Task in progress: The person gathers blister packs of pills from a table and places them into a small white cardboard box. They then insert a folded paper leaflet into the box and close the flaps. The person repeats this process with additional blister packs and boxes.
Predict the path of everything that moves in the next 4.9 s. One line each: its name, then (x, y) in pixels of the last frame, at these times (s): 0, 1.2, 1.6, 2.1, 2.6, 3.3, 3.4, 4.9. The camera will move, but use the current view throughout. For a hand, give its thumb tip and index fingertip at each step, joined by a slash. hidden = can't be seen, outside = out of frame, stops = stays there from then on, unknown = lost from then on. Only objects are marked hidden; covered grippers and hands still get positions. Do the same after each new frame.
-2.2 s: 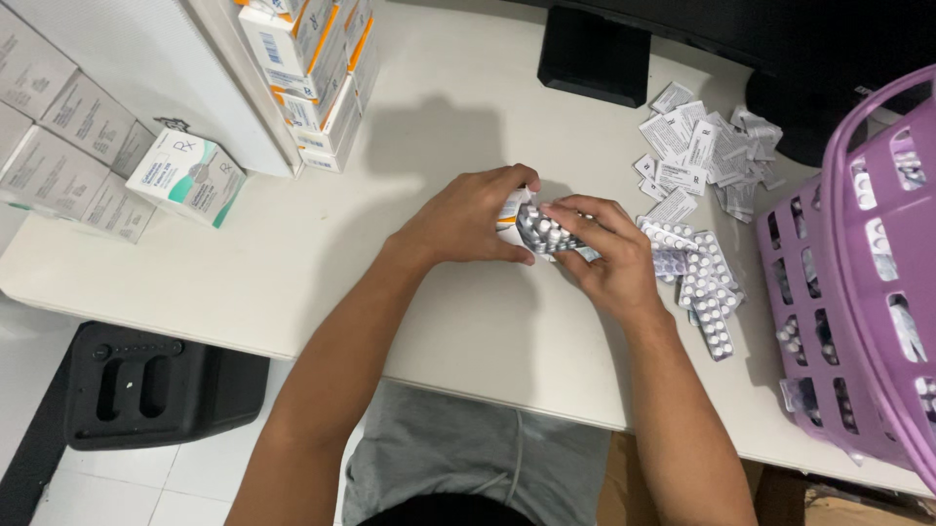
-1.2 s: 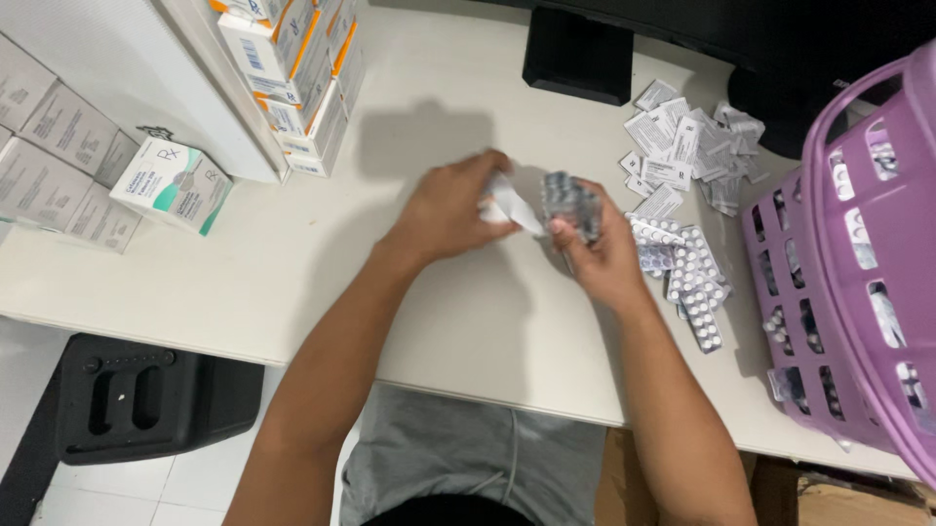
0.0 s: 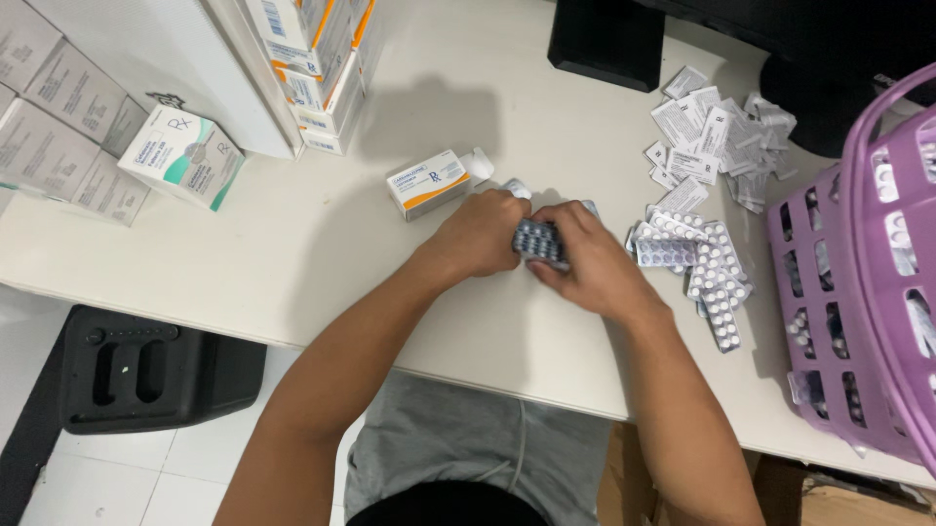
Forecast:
small white and orange medicine box: (429, 184) (429, 184) (429, 184) (429, 184) (429, 184) (429, 184) (429, 184) (548, 180)
stack of silver blister packs: (540, 241) (563, 214) (545, 236) (556, 245) (549, 249) (559, 245) (554, 249) (605, 203)
left hand: (511, 254)/(516, 232) (566, 198)/(571, 189) (562, 231)/(570, 223) (571, 247)/(583, 226) (579, 248)/(584, 222) (548, 284)/(559, 270) (545, 288)/(559, 270) (536, 204)/(561, 148)
right hand: (535, 269)/(538, 223) (550, 229)/(581, 191) (519, 294)/(610, 168) (512, 292)/(574, 193) (509, 282)/(563, 213) (556, 276)/(559, 208) (551, 287)/(553, 212) (577, 221)/(613, 182)

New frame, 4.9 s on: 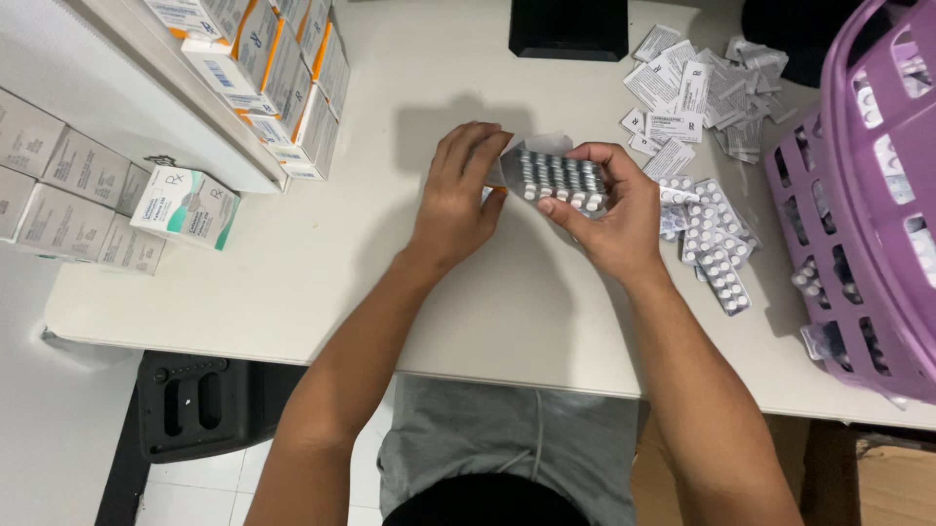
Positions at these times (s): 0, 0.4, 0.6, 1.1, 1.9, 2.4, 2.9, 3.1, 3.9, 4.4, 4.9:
small white and orange medicine box: (500, 168) (497, 170) (506, 169) (518, 178) (505, 174) (504, 176) (504, 185) (505, 185) (511, 196) (517, 200) (522, 197)
stack of silver blister packs: (563, 180) (558, 178) (561, 182) (552, 188) (522, 178) (514, 178) (515, 189) (517, 189) (517, 197) (523, 200) (527, 197)
left hand: (501, 192)/(508, 134) (507, 192)/(515, 142) (516, 193)/(524, 149) (539, 201)/(525, 155) (533, 199)/(508, 145) (528, 200)/(505, 146) (519, 203)/(507, 147) (520, 206)/(506, 149) (530, 216)/(517, 159) (536, 220)/(527, 165) (542, 224)/(534, 163)
right hand: (538, 202)/(568, 158) (536, 200)/(564, 158) (533, 199)/(562, 157) (516, 207)/(565, 151) (519, 203)/(550, 170) (521, 196)/(539, 174) (535, 181)/(538, 170) (540, 178)/(542, 170) (539, 193)/(537, 165) (546, 193)/(543, 172) (518, 208)/(544, 161)

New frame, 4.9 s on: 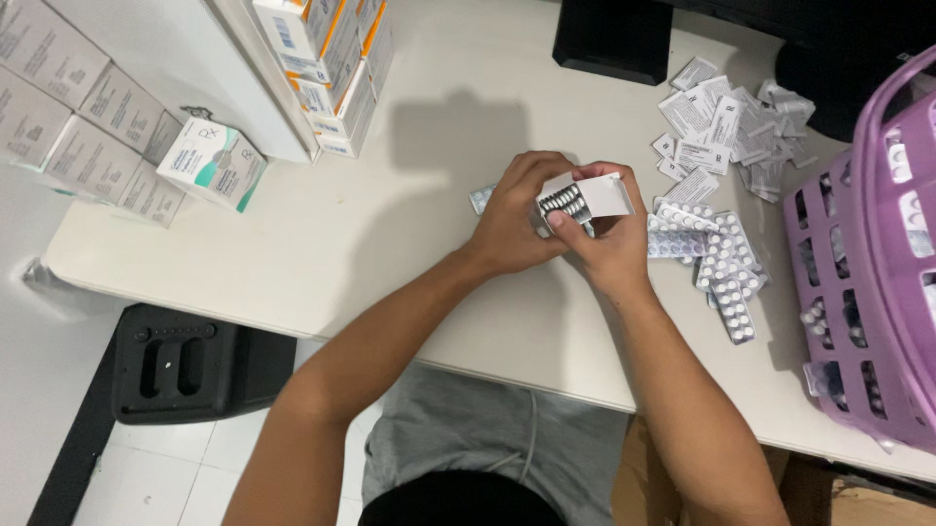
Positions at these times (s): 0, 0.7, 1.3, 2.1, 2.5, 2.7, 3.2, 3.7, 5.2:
small white and orange medicine box: (563, 203) (477, 133) (479, 123) (529, 163) (531, 164) (535, 170) (535, 173) (529, 159) (529, 157)
stack of silver blister packs: (563, 205) (479, 136) (480, 124) (535, 169) (538, 170) (544, 177) (541, 179) (531, 162) (533, 159)
single silver blister pack: (489, 193) (507, 190) (546, 157) (551, 151) (546, 152) (543, 157) (532, 163) hidden hidden
left hand: (572, 233)/(575, 172) (493, 159)/(472, 100) (503, 148)/(454, 99) (542, 188)/(521, 133) (544, 188)/(521, 133) (537, 193)/(534, 139) (541, 193)/(535, 139) (534, 180)/(515, 128) (526, 177)/(519, 126)
right hand: (553, 214)/(584, 172) (519, 194)/(514, 185) (580, 169)/(575, 155) (579, 173)/(566, 156) (582, 167)/(573, 144) (582, 165)/(578, 155) (577, 177)/(547, 166) (562, 187)/(523, 158) (540, 184)/(523, 154)

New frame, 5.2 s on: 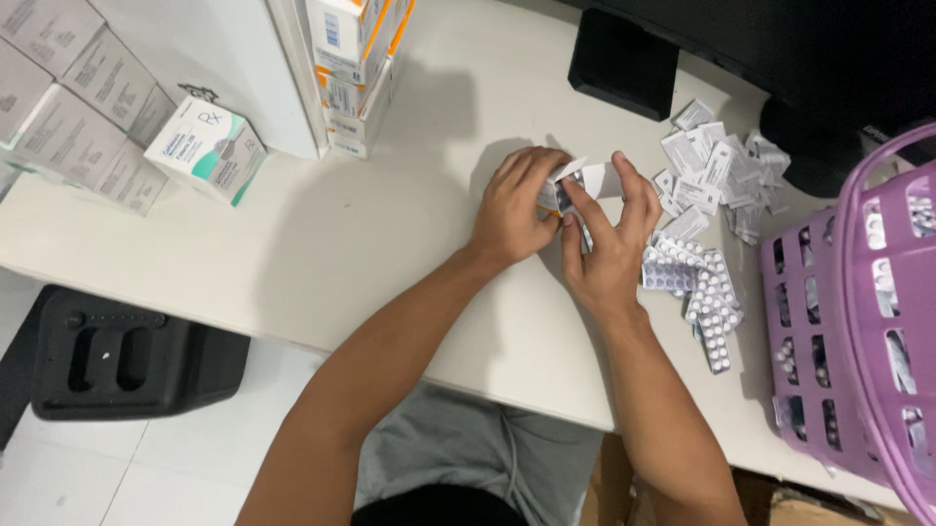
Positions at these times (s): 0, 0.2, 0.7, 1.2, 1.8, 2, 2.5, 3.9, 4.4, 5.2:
small white and orange medicine box: (565, 190) (565, 187) (562, 188) (561, 192) (562, 194) (561, 194) (562, 193) (561, 199) (576, 207) (568, 200)
left hand: (556, 208)/(562, 160) (555, 206)/(563, 157) (558, 211)/(563, 158) (555, 214)/(561, 161) (555, 217)/(565, 164) (555, 219)/(564, 168) (559, 218)/(564, 169) (560, 220)/(563, 167) (577, 219)/(580, 176) (571, 223)/(569, 172)
right hand: (572, 218)/(564, 189) (570, 216)/(563, 187) (565, 219)/(563, 186) (565, 223)/(564, 190) (567, 226)/(574, 192) (569, 227)/(575, 192) (568, 227)/(574, 195) (566, 233)/(578, 205) (645, 219)/(649, 203) (754, 223)/(771, 199)

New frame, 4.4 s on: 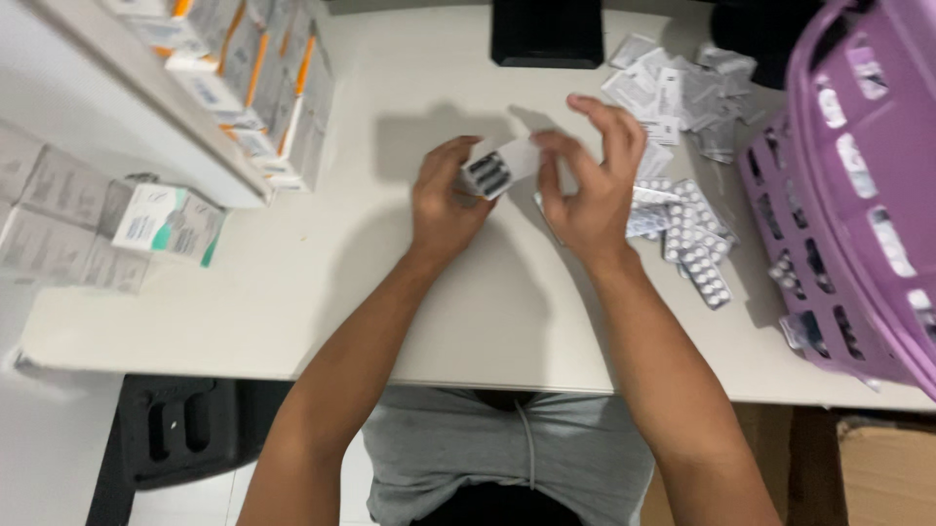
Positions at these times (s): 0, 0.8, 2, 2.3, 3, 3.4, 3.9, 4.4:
small white and orange medicine box: (487, 172) (480, 169) (496, 187) (497, 186) (497, 185) (496, 187) (499, 189) (493, 181)
stack of silver blister packs: (488, 174) (485, 170) (502, 189) (502, 188) (505, 186) (505, 190) (507, 195) (500, 181)
folded paper leaflet: (668, 94) (662, 90) (511, 170) (514, 168) (516, 160) (512, 163) (514, 172) (505, 157)
left hand: (496, 184)/(476, 142) (494, 189)/(468, 143) (509, 207)/(489, 154) stops
right hand: (552, 162)/(545, 144) (674, 126)/(679, 96) (539, 173)/(522, 160) (541, 168)/(521, 156) (544, 174)/(515, 150) (528, 169)/(509, 160) (531, 181)/(512, 165) (523, 174)/(506, 145)

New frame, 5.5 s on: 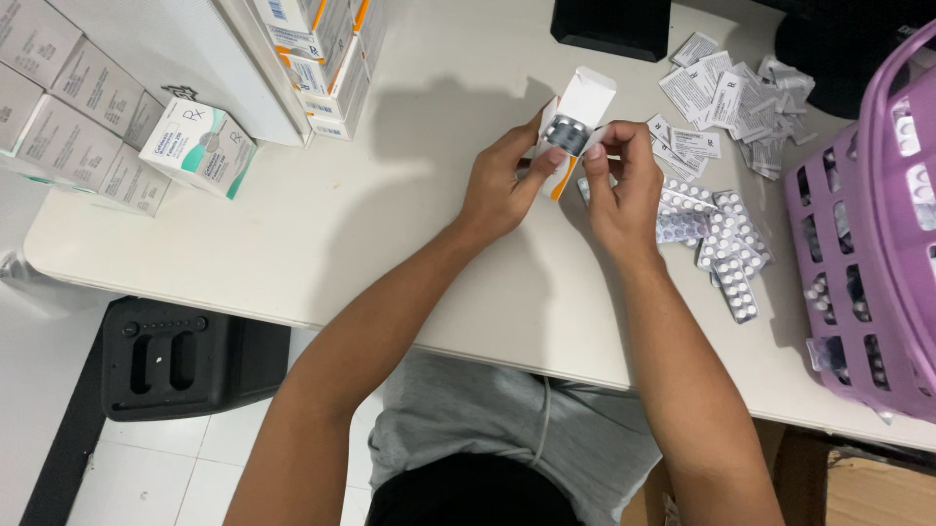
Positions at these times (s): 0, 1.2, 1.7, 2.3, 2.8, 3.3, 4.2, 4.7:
small white and orange medicine box: (565, 150) (565, 156) (567, 156) (568, 155) (557, 172) (551, 172) (551, 149) (474, 105)
left hand: (559, 151)/(549, 105) (564, 173)/(549, 131) (569, 175)/(551, 132) (569, 172)/(566, 150) (563, 172)/(565, 140) (546, 159)/(559, 139) (554, 170)/(554, 156) (465, 154)/(468, 124)
right hand: (591, 143)/(599, 137) (566, 164)/(575, 141) (567, 162)/(603, 123) (591, 153)/(634, 105) (583, 157)/(580, 142) (574, 168)/(572, 147) (567, 171)/(569, 157) (495, 131)/(504, 92)

